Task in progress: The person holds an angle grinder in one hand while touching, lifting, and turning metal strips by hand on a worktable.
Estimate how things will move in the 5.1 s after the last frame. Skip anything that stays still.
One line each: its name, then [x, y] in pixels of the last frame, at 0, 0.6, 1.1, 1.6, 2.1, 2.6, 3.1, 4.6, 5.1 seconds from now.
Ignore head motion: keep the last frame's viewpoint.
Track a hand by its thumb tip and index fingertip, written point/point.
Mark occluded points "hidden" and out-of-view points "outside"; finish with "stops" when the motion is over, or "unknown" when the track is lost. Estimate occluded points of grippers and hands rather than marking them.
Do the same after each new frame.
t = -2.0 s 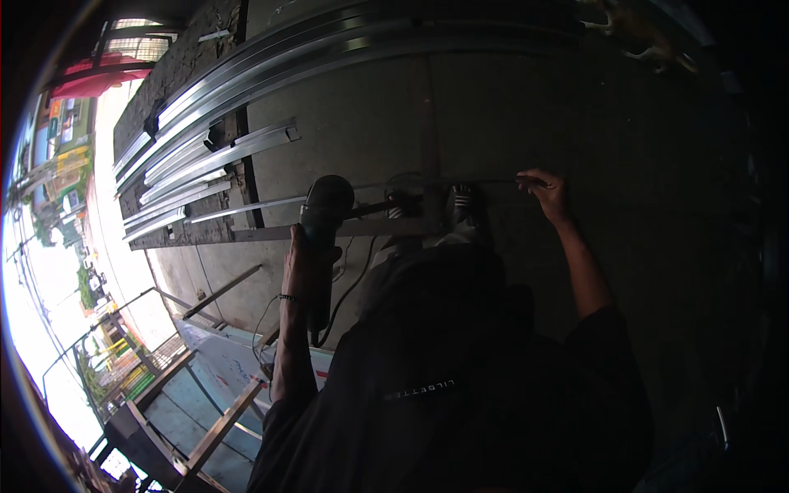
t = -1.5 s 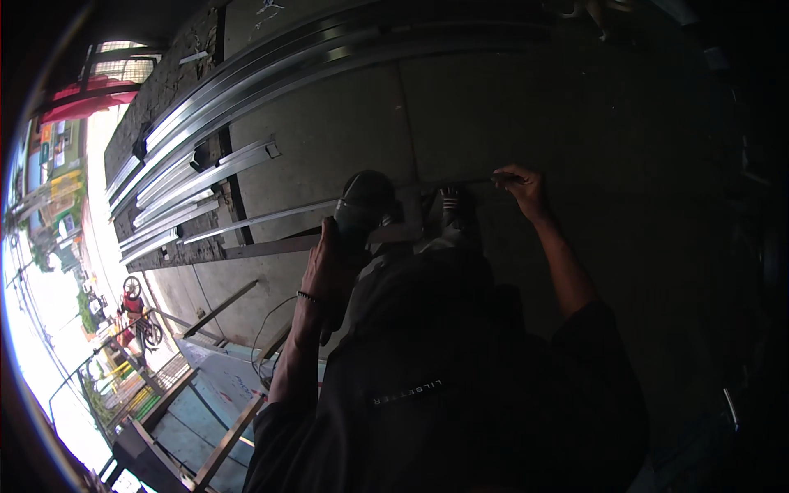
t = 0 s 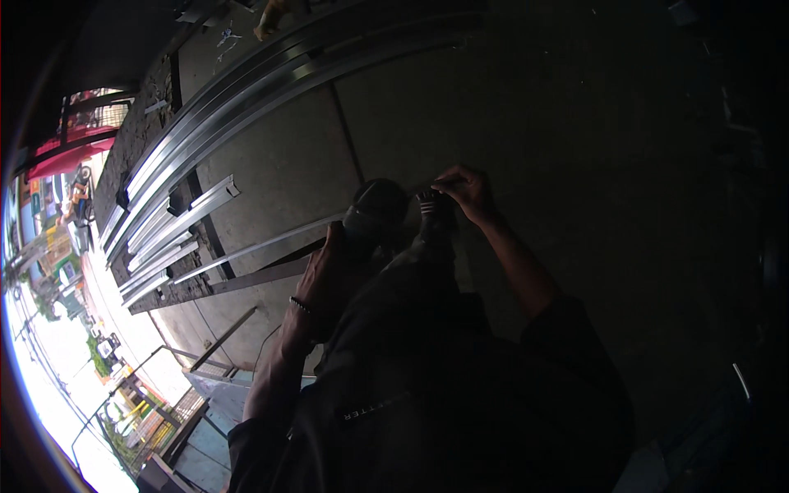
teal and black angle grinder: [362, 239] [366, 232] [378, 226] [393, 223] [389, 223] [389, 222] [308, 235] [242, 319] [243, 323]
long steel angle strip: [351, 211] [351, 213] [355, 210] [354, 208] [350, 209] [349, 209] [368, 200] [334, 210] [331, 212]
left hand: [350, 270]/[325, 239] [356, 263]/[334, 230] [359, 259]/[339, 226] [369, 261]/[351, 227] [369, 259]/[352, 225] [371, 255]/[357, 220] [314, 270]/[293, 237] [255, 332]/[244, 313] [256, 333]/[247, 317]
right hand: [433, 187]/[438, 180] [428, 187]/[436, 183] [424, 189]/[428, 184] [425, 188]/[426, 183] [424, 191]/[426, 183] [423, 190]/[426, 185] [423, 184]/[424, 176] [405, 177]/[408, 170] [395, 181]/[400, 174]

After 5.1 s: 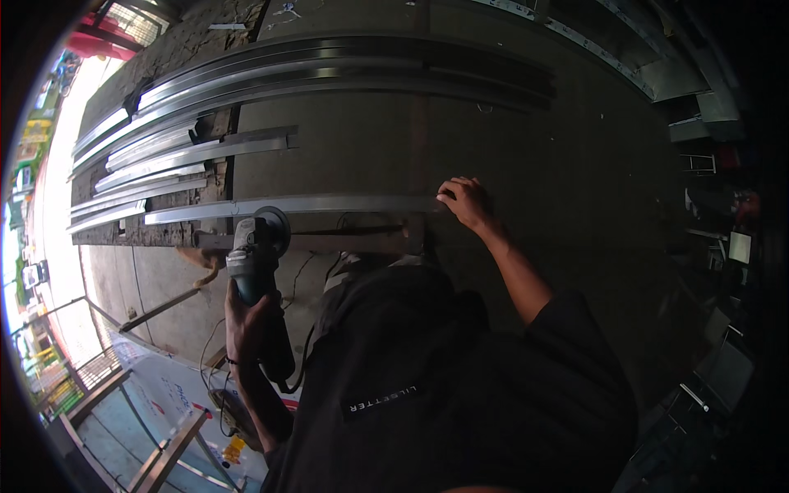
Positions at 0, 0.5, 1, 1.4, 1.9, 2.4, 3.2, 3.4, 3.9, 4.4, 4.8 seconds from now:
teal and black angle grinder: [255, 279] [248, 285] [241, 286] [241, 285] [232, 299] [217, 309] [214, 311] [209, 312] [205, 311] [198, 310] [194, 311]
long steel angle strip: [370, 203] [346, 202] [338, 201] [302, 202] [283, 199] [260, 208] [257, 213] [253, 204] [199, 151] [248, 76] [358, 11]
left hand: [272, 293]/[257, 275] [264, 294]/[249, 280] [255, 293]/[242, 280] [255, 291]/[241, 280] [244, 305]/[233, 297] [229, 312]/[220, 309] [222, 309]/[214, 307] [216, 310]/[209, 308] [213, 310]/[204, 306] [207, 309]/[200, 304] [201, 310]/[195, 305]
right hand: [440, 197]/[446, 193] [372, 194]/[374, 187] [372, 193]/[376, 189] [366, 190]/[374, 184] [310, 179]/[322, 202] [309, 206]/[325, 210] [306, 220]/[326, 212] [293, 213]/[314, 206] [232, 171]/[251, 173] [251, 69]/[254, 95] [345, 10]/[337, 29]

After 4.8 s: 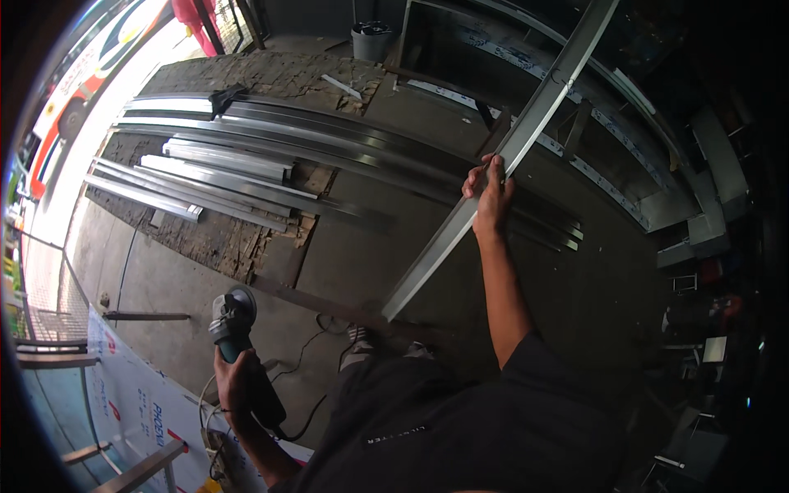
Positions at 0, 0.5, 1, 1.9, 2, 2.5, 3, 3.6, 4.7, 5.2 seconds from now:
teal and black angle grinder: [237, 349] [217, 354] [215, 353] [235, 348] [235, 347] [239, 347] [240, 349] [242, 348] [244, 350] [248, 348]
long steel angle strip: [505, 158] [442, 242] [406, 267] [406, 269] [404, 269] [408, 272] [416, 279] [405, 289] [408, 295] [414, 295]
left hand: [248, 351]/[238, 342] [224, 353]/[218, 348] [224, 356]/[218, 353] [243, 352]/[237, 344] [243, 352]/[237, 344] [248, 353]/[243, 345] [248, 353]/[242, 343] [249, 353]/[243, 346] [251, 353]/[244, 346] [255, 352]/[249, 345]
right hand: [500, 155]/[481, 162] [493, 231]/[478, 224] [440, 271]/[428, 261] [408, 277]/[407, 275] [408, 277]/[406, 275] [409, 278]/[409, 277] [430, 279]/[431, 277] [409, 276]/[412, 279] [429, 279]/[431, 283] [437, 281]/[440, 286]

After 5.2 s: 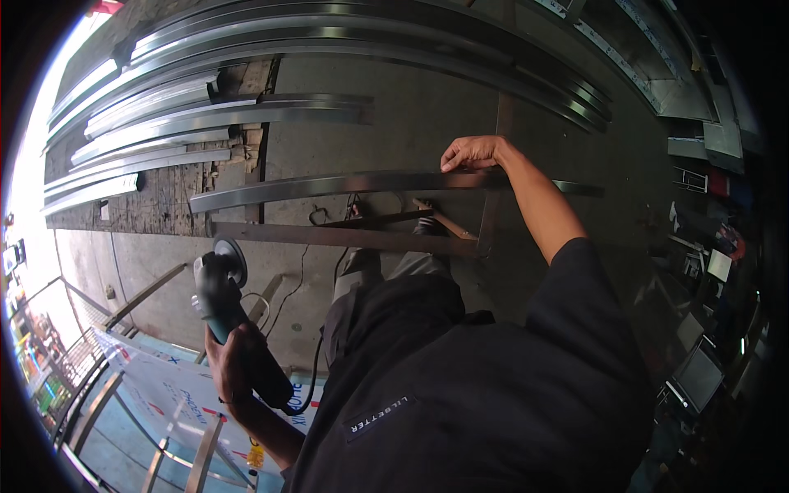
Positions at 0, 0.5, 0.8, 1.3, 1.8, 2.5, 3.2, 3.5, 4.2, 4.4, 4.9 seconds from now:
teal and black angle grinder: [231, 322] [245, 321] [268, 324] [294, 333] [306, 324] [319, 320] [327, 318] [335, 314] [346, 309] stops
long steel angle strip: [409, 180] [409, 180] [421, 181] stops
left hand: [238, 327]/[231, 315] [255, 325]/[245, 313] [280, 329]/[262, 315] [311, 339]/[289, 326] [326, 332]/[301, 318] [342, 330]/[311, 312] [350, 325]/[322, 311] [361, 320]/[326, 305] [371, 320]/[336, 302] [373, 321]/[339, 303] [376, 317]/[341, 297]
right hand: [441, 168]/[445, 173] [511, 155]/[511, 157] [505, 174]/[506, 175] [507, 169]/[506, 172] [520, 169]/[519, 173] [531, 171]/[531, 174] [540, 176]/[542, 180] [549, 177]/[548, 181] [564, 179]/[567, 182] [570, 180]/[571, 182] [572, 177]/[570, 178]

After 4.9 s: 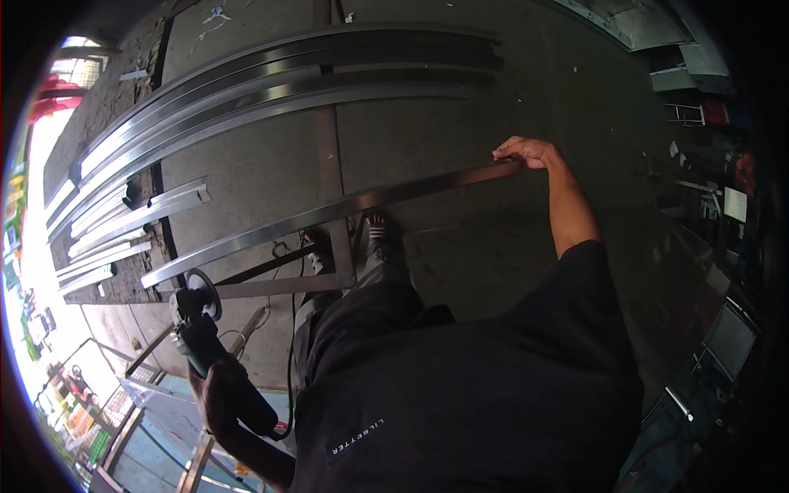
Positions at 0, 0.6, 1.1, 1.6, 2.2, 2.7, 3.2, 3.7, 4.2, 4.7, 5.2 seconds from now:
teal and black angle grinder: [206, 352] [200, 358] [184, 376] [189, 379] [193, 382] [192, 382] [191, 382] [188, 380] [185, 369] [181, 362] [180, 372]
long steel angle strip: [345, 206] [345, 206] [312, 192] [308, 180] [312, 176] [308, 176] [306, 177] [307, 176] [311, 174] [313, 178] [299, 186]
left hand: [219, 361]/[209, 344] [212, 364]/[200, 346] [189, 378]/[183, 366] [191, 379]/[189, 371] [194, 381]/[193, 376] [194, 380]/[191, 375] [192, 380]/[191, 374] [188, 377]/[187, 371] [185, 368]/[186, 361] [182, 362]/[181, 354] [180, 370]/[180, 363]
right hand: [494, 156]/[496, 158] [349, 160]/[360, 152] [290, 230]/[293, 203] [276, 204]/[296, 197] [291, 194]/[296, 193] [293, 191]/[297, 191] [281, 195]/[286, 196] [273, 193]/[279, 196] [266, 200]/[271, 201] [257, 206]/[261, 206] [239, 214]/[245, 214]

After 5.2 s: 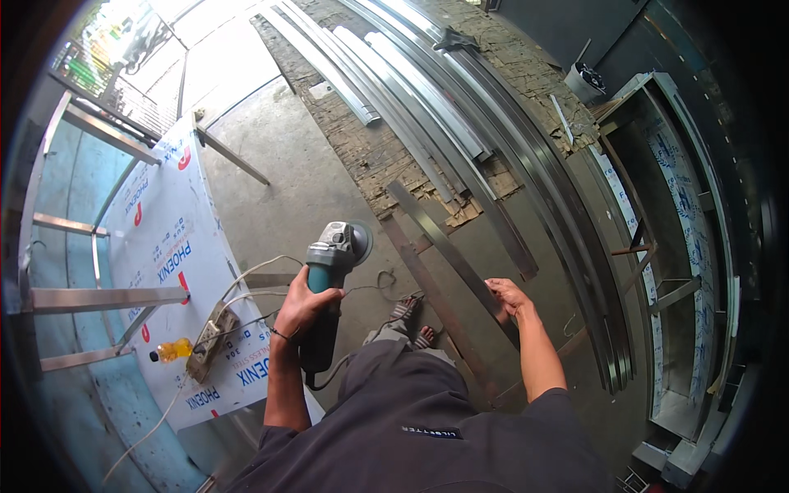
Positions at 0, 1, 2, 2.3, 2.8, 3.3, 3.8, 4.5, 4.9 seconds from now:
teal and black angle grinder: [325, 282] [338, 329] [318, 275] [298, 243] [293, 217] [290, 225] [301, 230] stops
long steel angle strip: [483, 293] [488, 301] [502, 302] [518, 205] [472, 142] [451, 134] [446, 126] [444, 119] [436, 115]
left hand: [342, 291]/[329, 273] [359, 340]/[343, 314] [335, 285]/[321, 265] [311, 251]/[302, 237] [303, 221]/[298, 214] [299, 226]/[294, 223] [309, 231]/[306, 230] [306, 233]/[303, 231] [306, 237]/[303, 235]
right hand: [487, 280]/[487, 284] [485, 283]/[484, 289] [512, 306]/[513, 316] [530, 227]/[528, 240] [468, 122]/[471, 134] [444, 118]/[449, 131] [434, 105]/[443, 118] [432, 94]/[441, 106] [420, 94]/[431, 105]

